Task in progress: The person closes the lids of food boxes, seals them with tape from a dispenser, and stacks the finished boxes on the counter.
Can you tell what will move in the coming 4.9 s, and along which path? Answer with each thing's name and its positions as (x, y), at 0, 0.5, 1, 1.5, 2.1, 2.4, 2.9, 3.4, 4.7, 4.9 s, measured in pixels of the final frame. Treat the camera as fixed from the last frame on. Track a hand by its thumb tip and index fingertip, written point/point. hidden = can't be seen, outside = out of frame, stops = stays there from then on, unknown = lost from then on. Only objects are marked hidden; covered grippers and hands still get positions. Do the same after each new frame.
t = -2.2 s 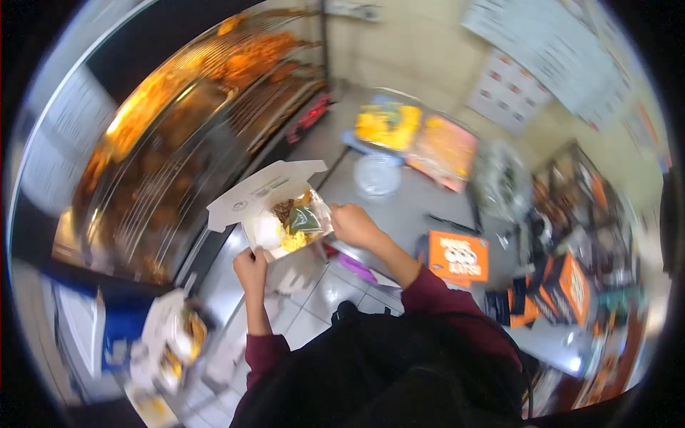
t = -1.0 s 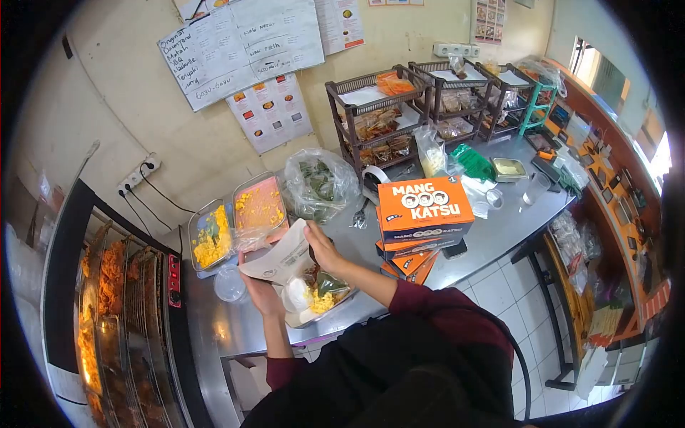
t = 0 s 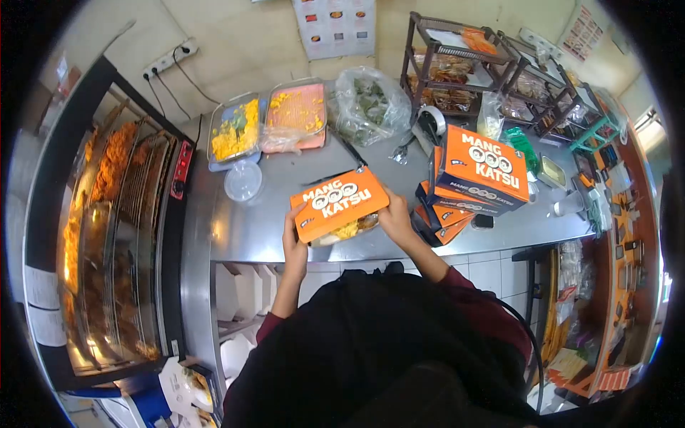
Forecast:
left hand: (307, 232)/(307, 205) (310, 237)/(301, 201) (331, 231)/(327, 191) (338, 235)/(329, 194) (425, 158)/(436, 143) (430, 159)/(442, 139) (438, 159)/(442, 140) (345, 229)/(344, 178) (209, 404)/(205, 409) (204, 410)/(202, 414)
right hand: (378, 195)/(374, 175) (368, 233)/(362, 189) (355, 225)/(331, 207) (405, 290)/(373, 269) (455, 136)/(450, 143) (464, 140)/(460, 142) (463, 158)/(462, 157) (584, 223)/(580, 220) (209, 360)/(205, 353) (196, 378)/(202, 369)

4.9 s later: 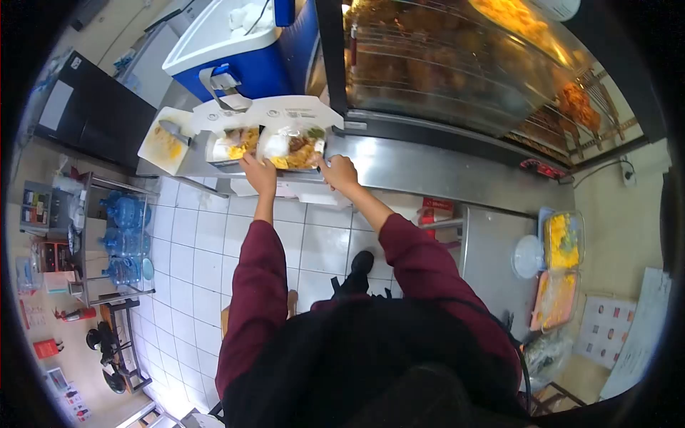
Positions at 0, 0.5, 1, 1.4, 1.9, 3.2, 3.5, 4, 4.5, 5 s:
orange Mang Katsu food box: (292, 147) (337, 174) (520, 373) (517, 390) (513, 381) (511, 381) (511, 380) (511, 376) (506, 379) (511, 373)
left hand: (261, 155)/(253, 150) (302, 166)/(294, 171) (530, 351)/(525, 344) (552, 357)/(556, 348) (562, 368)/(567, 361) (524, 378)/(539, 366) (498, 384)/(535, 374) (503, 389)/(524, 389) (489, 391)/(520, 395) (514, 427)/(519, 419)
right hand: (318, 159)/(328, 166) (371, 191)/(373, 195) (517, 410)/(512, 412) (537, 420)/(541, 424) (546, 400)/(546, 390) (515, 412)/(532, 408) (505, 416)/(522, 405) (496, 396)/(514, 388) outside outside

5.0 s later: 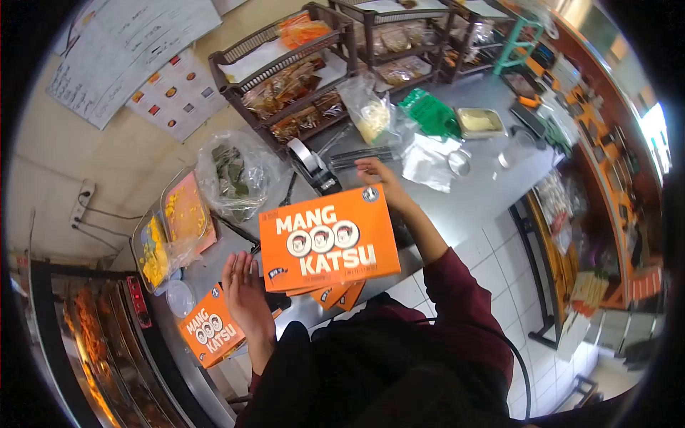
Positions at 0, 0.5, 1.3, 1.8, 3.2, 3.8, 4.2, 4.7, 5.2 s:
orange Mang Katsu food box: outside outside outside outside outside outside outside (163, 394) (208, 353)
left hand: (233, 274)/(233, 254) (303, 198)/(305, 183) (242, 203)/(253, 187) (241, 371)/(193, 332) outside outside outside (153, 394)/(157, 385) (161, 350)/(162, 353)
right hand: (359, 173)/(358, 165) (323, 176)/(321, 181) (411, 118)/(407, 114) (252, 371)/(240, 362) outside outside outside (170, 391)/(163, 372) (210, 328)/(218, 302)

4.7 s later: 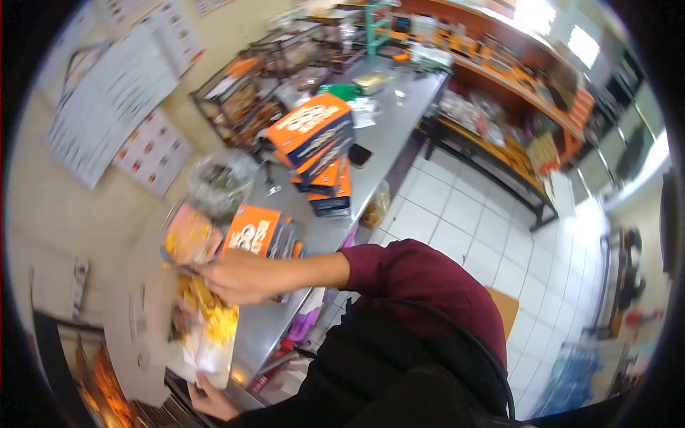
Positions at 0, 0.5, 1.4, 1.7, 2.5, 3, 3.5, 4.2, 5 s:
orange Mang Katsu food box: (203, 321) (259, 209) (256, 217) (247, 221) (228, 222) (222, 233) (229, 238) (233, 219) (239, 197)
left hand: (193, 371)/(197, 366) (197, 281)/(197, 298) (162, 240)/(168, 231) (166, 255)/(165, 253) (209, 285)/(197, 263) (203, 261)/(197, 249) (259, 261)/(223, 236) (248, 256)/(225, 230) (264, 244)/(228, 233)
right hand: (213, 285)/(203, 272) (252, 177)/(253, 167) (194, 168)/(201, 175) (201, 178)/(203, 179) (247, 175)/(227, 171) (261, 212)/(231, 185) (273, 239)/(232, 228) (261, 221)/(238, 228) (266, 220)/(245, 211)

